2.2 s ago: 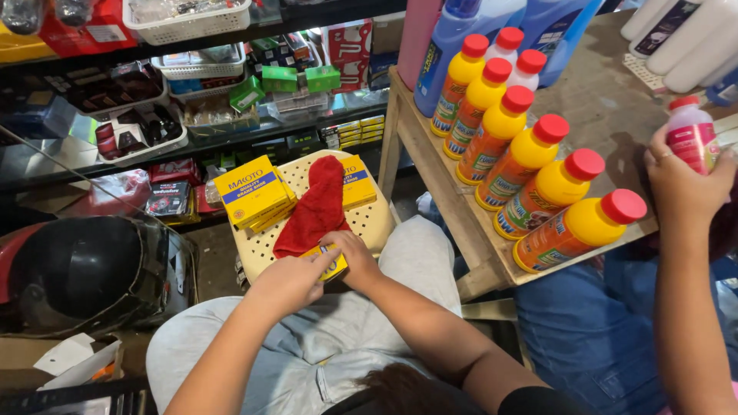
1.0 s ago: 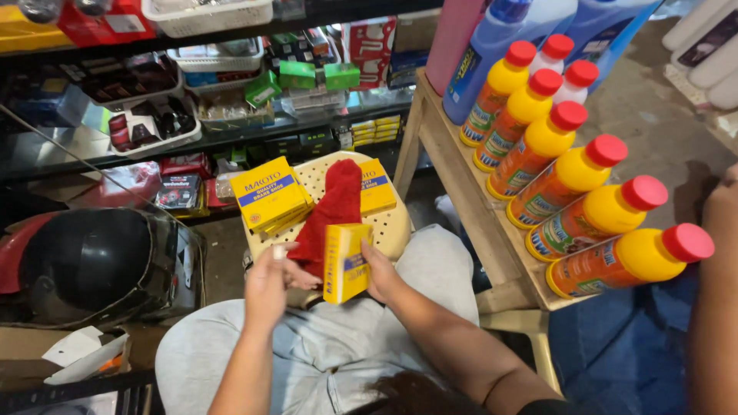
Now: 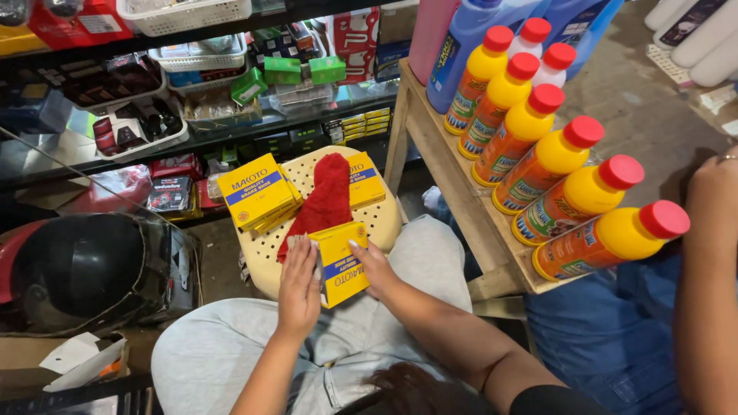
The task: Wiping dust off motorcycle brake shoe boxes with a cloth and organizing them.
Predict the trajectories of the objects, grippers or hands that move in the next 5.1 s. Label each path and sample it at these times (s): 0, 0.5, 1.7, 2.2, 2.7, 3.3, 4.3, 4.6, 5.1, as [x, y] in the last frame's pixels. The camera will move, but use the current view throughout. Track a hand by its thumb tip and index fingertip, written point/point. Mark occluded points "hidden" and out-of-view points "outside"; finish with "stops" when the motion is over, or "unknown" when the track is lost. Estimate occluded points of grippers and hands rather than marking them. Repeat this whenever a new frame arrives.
yellow Makoto brake shoe box: [340, 263] [345, 256] [345, 252] [356, 237] [351, 262] [340, 260] stops
brake shoes in clear plastic bag: hidden hidden [303, 261] [278, 262] [306, 259] [321, 262] [329, 263] [334, 257] [333, 257]
left hand: [316, 274]/[316, 243] [324, 269]/[314, 263] [294, 273]/[289, 271] [250, 277]/[250, 279] [280, 278]/[273, 270] [292, 279]/[292, 268] [318, 289]/[299, 255] [316, 285]/[311, 266] [317, 283]/[312, 263]
right hand: [353, 242]/[349, 246] [356, 241]/[357, 238] [353, 243]/[360, 231] [369, 226]/[377, 213] [348, 243]/[368, 209] [354, 235]/[352, 228] [346, 248]/[343, 246] [365, 241]/[354, 226] [363, 238]/[351, 233]

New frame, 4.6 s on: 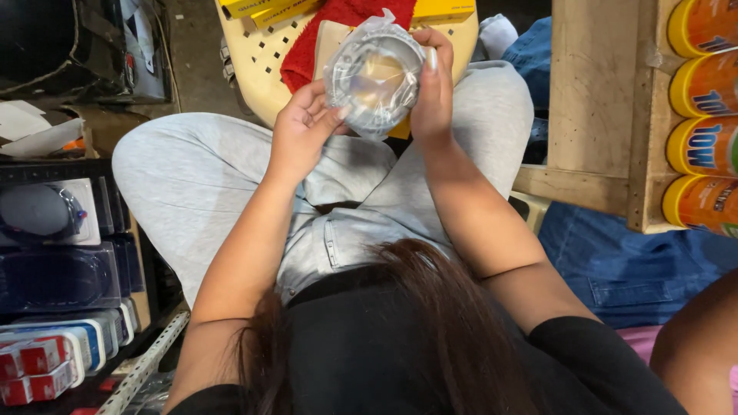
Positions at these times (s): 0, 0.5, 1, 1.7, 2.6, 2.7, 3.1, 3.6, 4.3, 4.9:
right hand: [429, 65]/[416, 34] [426, 59]/[407, 43] [424, 65]/[405, 50] [424, 65]/[399, 49] [420, 59]/[398, 48] [426, 56]/[399, 53] [424, 55]/[398, 51] [424, 53]/[397, 51] [425, 49]/[401, 43] [426, 53]/[408, 35]

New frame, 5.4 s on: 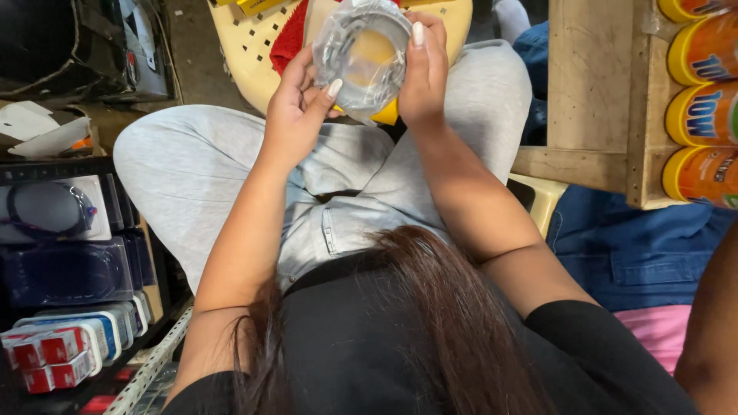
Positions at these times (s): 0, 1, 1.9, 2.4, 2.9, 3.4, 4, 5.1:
brake shoes in clear plastic bag: [362, 56] [358, 37] [364, 149] [361, 154] [348, 160] [349, 161] [357, 126] [344, 100]
left hand: [334, 92]/[316, 45] [322, 71]/[292, 25] [330, 133]/[326, 110] [318, 146]/[313, 114] [303, 151]/[297, 115] [305, 146]/[301, 115] [309, 116]/[315, 81] [303, 128]/[287, 89]
right hand: [418, 39]/[396, 17] [409, 30]/[415, 4] [407, 132]/[399, 109] [390, 141]/[381, 122] [376, 147]/[370, 138] [375, 143]/[370, 138] [403, 93]/[386, 75] [348, 167]/[348, 151]

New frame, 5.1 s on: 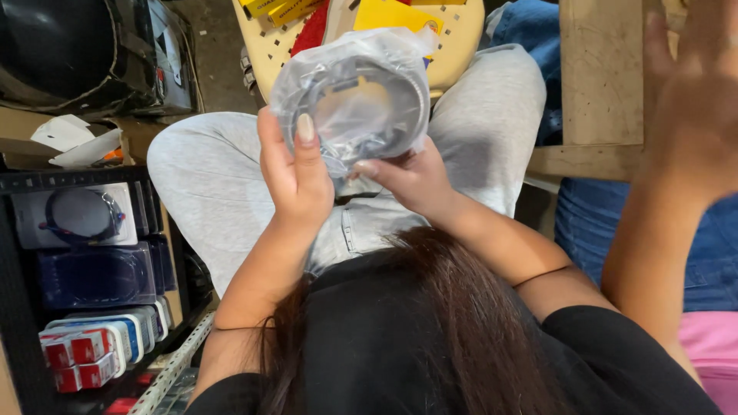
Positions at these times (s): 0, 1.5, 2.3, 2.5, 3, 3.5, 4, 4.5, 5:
yellow Makoto brake shoe box: [394, 25] [386, 48] [329, 39] [339, 48] [348, 55] [330, 45] [327, 66] [317, 47] [331, 46]
brake shoes in clear plastic bag: [352, 101] [494, 26] [460, 26] [454, 31] [377, 95] [377, 37] [338, 72] [313, 69] [333, 55]
left hand: [313, 129]/[298, 92] [344, 83]/[326, 64] [323, 82]/[311, 60] [343, 97]/[339, 82] [339, 115]/[329, 78] [339, 109]/[342, 83] [327, 112]/[329, 98] [322, 103]/[318, 92] [325, 103]/[311, 77]
right hand: [356, 166]/[356, 151] [524, 30]/[490, 10] [467, 47]/[478, 8] [461, 56]/[465, 26] [398, 91]/[384, 69] [402, 28]/[397, 10] [366, 49]/[347, 29] [324, 61]/[302, 28] [346, 82]/[330, 61]

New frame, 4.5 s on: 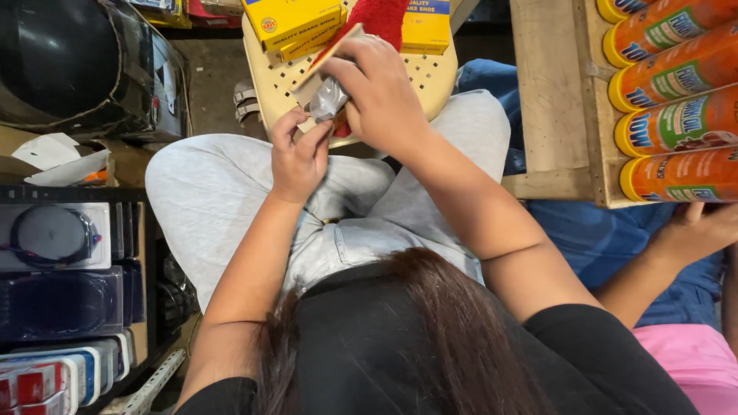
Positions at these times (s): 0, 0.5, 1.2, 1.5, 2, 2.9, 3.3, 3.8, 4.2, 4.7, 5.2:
yellow Makoto brake shoe box: [327, 85] [340, 84] [344, 86] [344, 84] [342, 91] [348, 95] [362, 87] [364, 91] [363, 93] [362, 91] [354, 96]
brake shoes in clear plastic bag: [330, 97] [342, 91] [343, 93] [350, 84] [347, 95] [353, 99] hidden hidden hidden hidden [354, 111]
left hand: [327, 132]/[326, 121] [331, 131]/[323, 107] [333, 134]/[321, 115] [342, 130]/[341, 99] [350, 133]/[337, 105] [341, 125]/[340, 113] [353, 111]/[356, 95] [359, 116]/[360, 105] [362, 115]/[361, 104] [362, 116]/[358, 101] [326, 91]/[320, 83]
right hand: [338, 92]/[325, 64] [351, 114]/[340, 95] [352, 117]/[338, 100] [364, 116]/[374, 104] [367, 113]/[373, 81] [357, 113]/[382, 77] [360, 112]/[384, 70] [375, 100]/[383, 77] [374, 101]/[384, 75] [376, 101]/[383, 69] [362, 112]/[361, 89]

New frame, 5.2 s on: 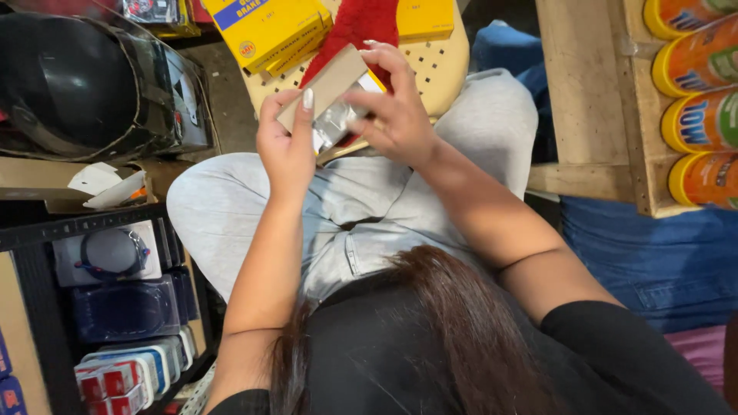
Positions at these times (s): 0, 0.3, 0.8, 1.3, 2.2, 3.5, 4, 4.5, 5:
yellow Makoto brake shoe box: [337, 106] [327, 110] [323, 110] [343, 109] [326, 89] [320, 91] [316, 93] [325, 90] [325, 119]
brake shoes in clear plastic bag: [338, 121] [334, 121] [326, 127] [345, 111] [402, 46] [324, 90] [323, 85] [333, 88] [328, 120]
left hand: [306, 105]/[301, 96] [305, 98]/[301, 91] [308, 91]/[303, 86] [310, 101]/[315, 90] [298, 104]/[282, 75] [310, 146]/[282, 119] [334, 133]/[316, 100] [333, 119]/[319, 112] [300, 138]/[273, 132]
right hand: [345, 122]/[342, 98] [337, 134]/[339, 95] [339, 107]/[334, 89] [366, 117]/[344, 73] [433, 35]/[405, 12] [455, 79]/[444, 31] [335, 128]/[320, 94] [330, 140]/[338, 105] [354, 117]/[362, 109]

